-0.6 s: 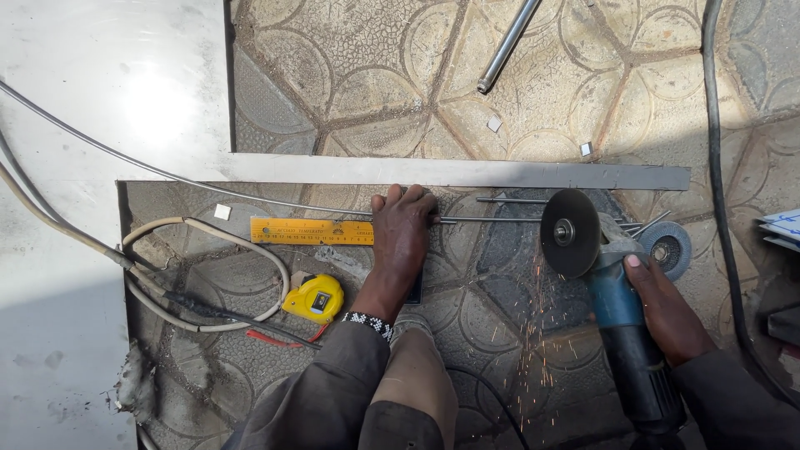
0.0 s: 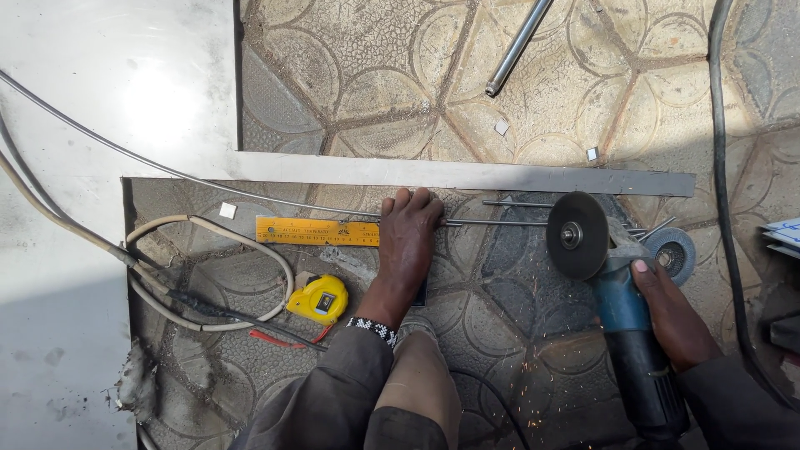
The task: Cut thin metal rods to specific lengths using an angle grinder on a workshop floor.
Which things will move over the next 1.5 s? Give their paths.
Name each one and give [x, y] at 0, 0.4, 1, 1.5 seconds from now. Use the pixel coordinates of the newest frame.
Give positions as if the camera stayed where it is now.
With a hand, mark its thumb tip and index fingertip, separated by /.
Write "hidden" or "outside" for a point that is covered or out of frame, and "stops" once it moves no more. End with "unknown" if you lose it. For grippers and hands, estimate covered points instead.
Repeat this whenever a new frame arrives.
blue and black angle grinder: [618, 304] [633, 302] [641, 317] [652, 332]
yellow try square with black handle: [332, 233] [342, 250] [289, 271] [289, 271]
long thin metal rod: [286, 202] [294, 202] [294, 202] [314, 201]
short thin metal rod piece: hidden [423, 223] [437, 223] [464, 231]
left hand: [442, 216]/[439, 222] [415, 289]/[418, 266] [419, 269]/[426, 252] [443, 236]/[452, 232]
right hand: [643, 267]/[650, 255] [663, 274]/[635, 255] [674, 289]/[653, 269] [691, 312]/[630, 331]

